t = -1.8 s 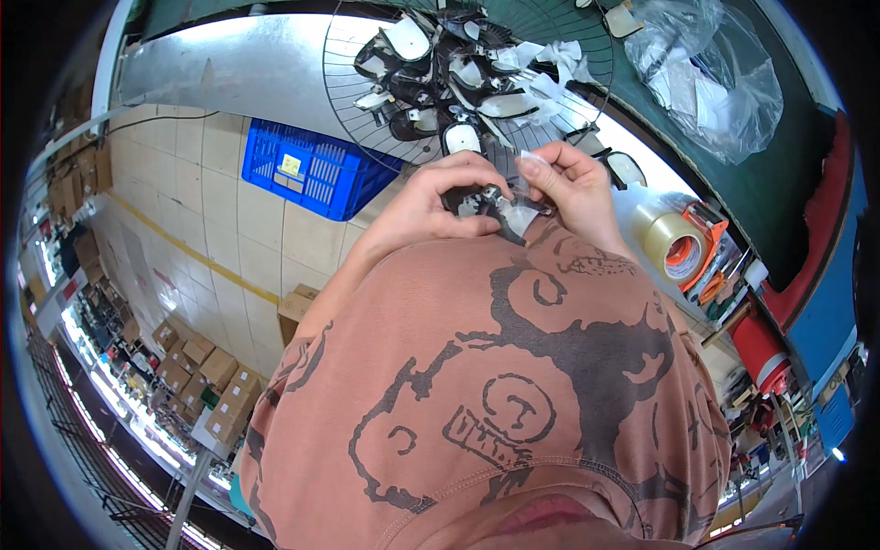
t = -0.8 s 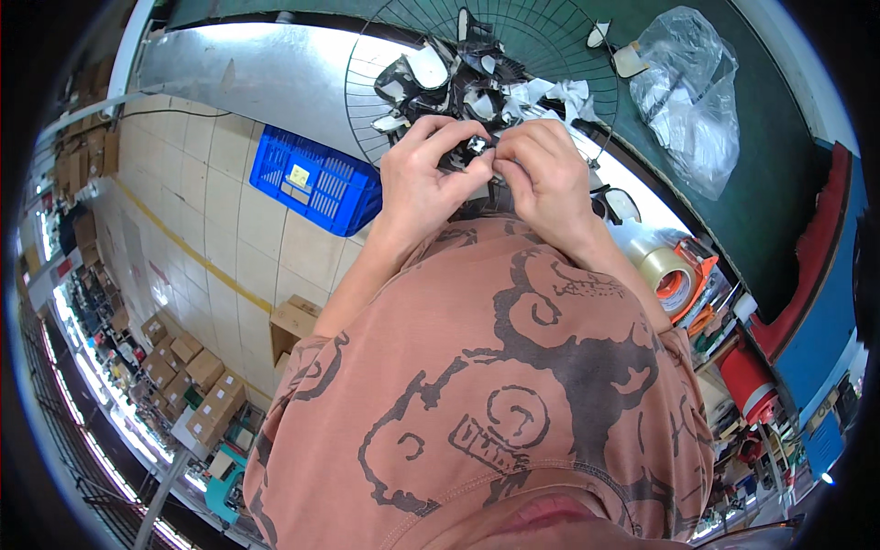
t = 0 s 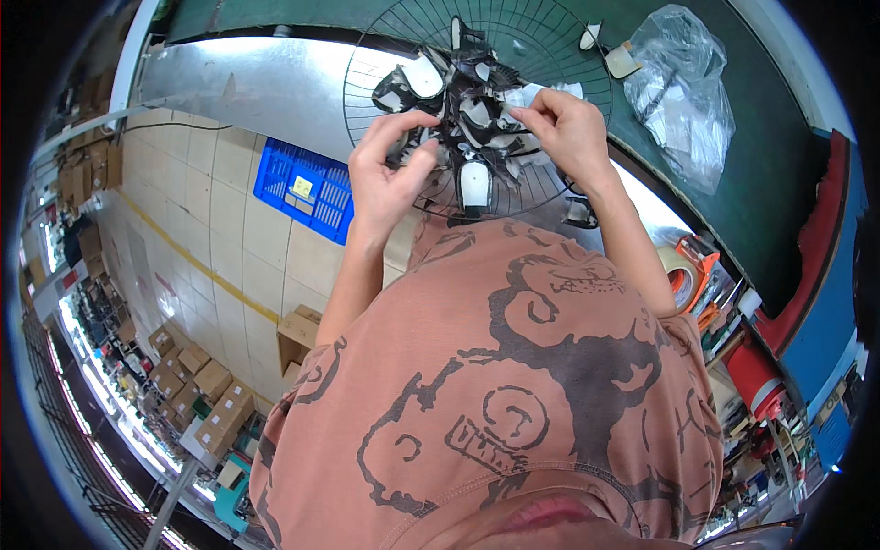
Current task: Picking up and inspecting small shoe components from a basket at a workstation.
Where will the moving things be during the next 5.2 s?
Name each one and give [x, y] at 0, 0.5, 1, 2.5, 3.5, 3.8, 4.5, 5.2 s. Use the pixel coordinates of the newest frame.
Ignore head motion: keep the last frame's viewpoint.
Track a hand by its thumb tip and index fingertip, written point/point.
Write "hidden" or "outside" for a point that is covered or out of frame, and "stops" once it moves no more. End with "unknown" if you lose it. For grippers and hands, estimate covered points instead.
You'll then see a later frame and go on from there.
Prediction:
bunch of black and white shoe heels: [417, 148] [413, 157] [438, 154] [446, 185] [473, 200] [470, 200] [399, 141] [440, 147]
black and white shoe heel: [514, 121] [506, 137] [575, 131] [518, 128] [505, 162] [499, 161] [376, 122] [424, 131]
black and white shoe heel: hidden hidden hidden hidden [502, 79] [502, 79] [492, 74] [520, 75]
left hand: [430, 146]/[430, 124] [394, 128]/[414, 108] [411, 122]/[447, 111] [445, 144]/[459, 154] [500, 170]/[502, 168] [502, 182]/[504, 179] [365, 120]/[393, 93] [400, 112]/[442, 110]
right hand: [532, 121]/[533, 115] [536, 138]/[526, 122] [575, 137]/[566, 112] [549, 111]/[548, 128] [538, 84]/[538, 81] [501, 163]/[480, 141] [510, 59]/[512, 48] [528, 74]/[510, 62]

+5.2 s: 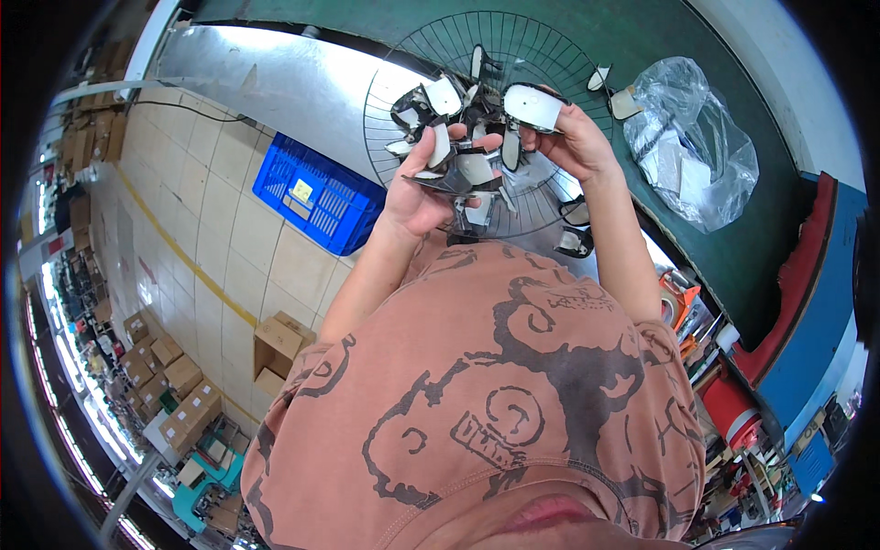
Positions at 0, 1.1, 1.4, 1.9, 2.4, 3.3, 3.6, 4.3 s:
bunch of black and white shoe heels: [451, 165] [411, 163] [389, 179] [419, 200] [460, 207] [424, 184] [400, 184] [396, 189]
black and white shoe heel: [533, 107] [611, 227] [606, 253] hidden hidden hidden hidden hidden
black and white shoe heel: hidden hidden hidden [521, 142] [536, 141] [606, 241] [611, 244] [627, 252]
left hand: [418, 128]/[458, 131] [374, 127]/[417, 119] [358, 140]/[401, 134] [398, 166]/[425, 153] [449, 156]/[485, 169] [404, 140]/[447, 142] [370, 143]/[405, 146] [360, 156]/[398, 156]
right hand: [538, 107]/[523, 95] [608, 212]/[609, 206] [607, 179]/[605, 176] [538, 127]/[534, 133] [561, 130]/[552, 136] [611, 252]/[611, 238] [564, 201]/[565, 187] [479, 219]/[480, 187]

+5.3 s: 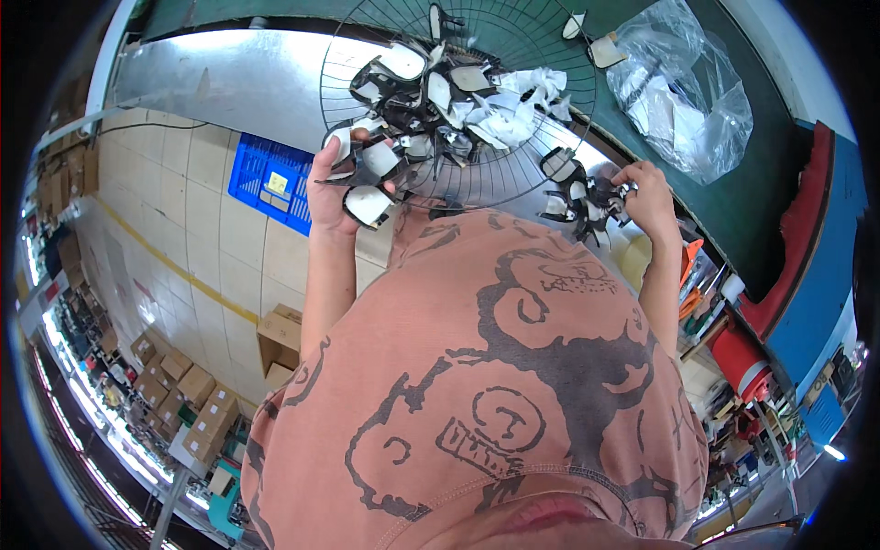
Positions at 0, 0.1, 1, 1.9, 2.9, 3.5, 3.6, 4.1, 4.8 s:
bunch of black and white shoe heels: [363, 170] [363, 173] [425, 194] [378, 217] [333, 205] [372, 195] [382, 193] [368, 192] [361, 185]
black and white shoe heel: [452, 144] [452, 144] [480, 157] [431, 168] [362, 146] [406, 137] [420, 135] [401, 135] [390, 129]
black and white shoe heel: hidden hidden hidden hidden [453, 140] [483, 132] [483, 132] [529, 87] [556, 205]
left hand: [328, 140]/[362, 136] [330, 143]/[362, 137] [426, 157]/[447, 123] [372, 192]/[411, 163] [292, 183]/[339, 142] [337, 170]/[383, 129] [355, 165]/[397, 128] [341, 171]/[386, 128] [337, 158]/[363, 129]
right hand: [637, 192]/[622, 171] [641, 174]/[627, 152] [486, 154]/[471, 129] [436, 167]/[418, 142] [473, 147]/[463, 116] [496, 137]/[482, 121] [496, 136]/[483, 122] [549, 92]/[547, 76] [551, 211]/[562, 196]

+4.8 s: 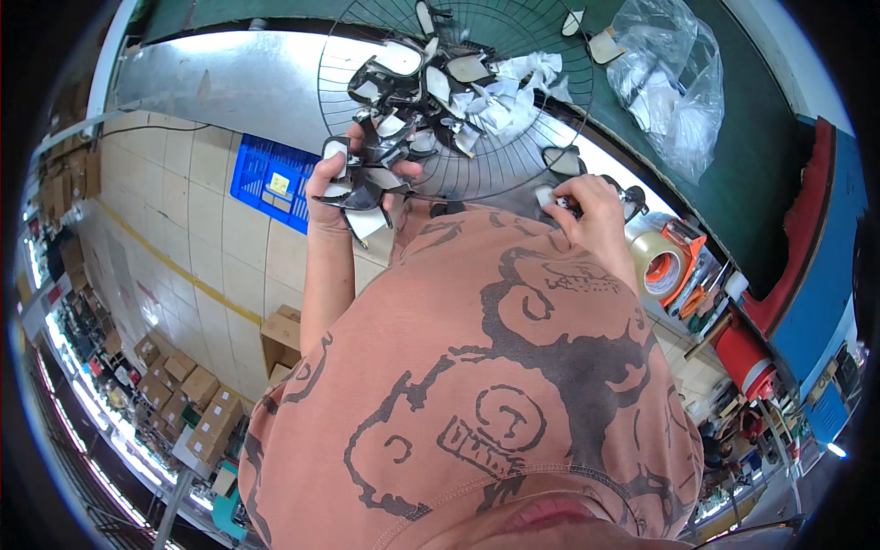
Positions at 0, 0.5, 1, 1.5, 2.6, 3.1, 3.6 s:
bunch of black and white shoe heels: [362, 183] [361, 177] [367, 187] [391, 179] [343, 177] [355, 183] [396, 151]
black and white shoe heel: [558, 202] [513, 195] [513, 195] [513, 195] [513, 195] [513, 195] hidden
black and white shoe heel: [465, 139] [462, 139] [490, 104] [479, 120] [357, 130] [370, 134] hidden
black and white shoe heel: [469, 67] [469, 67] [469, 67] [469, 67] [467, 71] [480, 74] [437, 112]
left hand: [337, 156]/[363, 128] [332, 154]/[360, 118] [331, 165]/[366, 132] [355, 156]/[405, 108] [303, 167]/[342, 117] [317, 169]/[359, 120] [358, 135]/[407, 93]
right hand: [553, 208]/[564, 193] [474, 143]/[465, 124] [500, 108]/[478, 110] [489, 111]/[460, 115] [499, 77]/[498, 61] [501, 54]/[492, 58] [464, 132]/[470, 125]

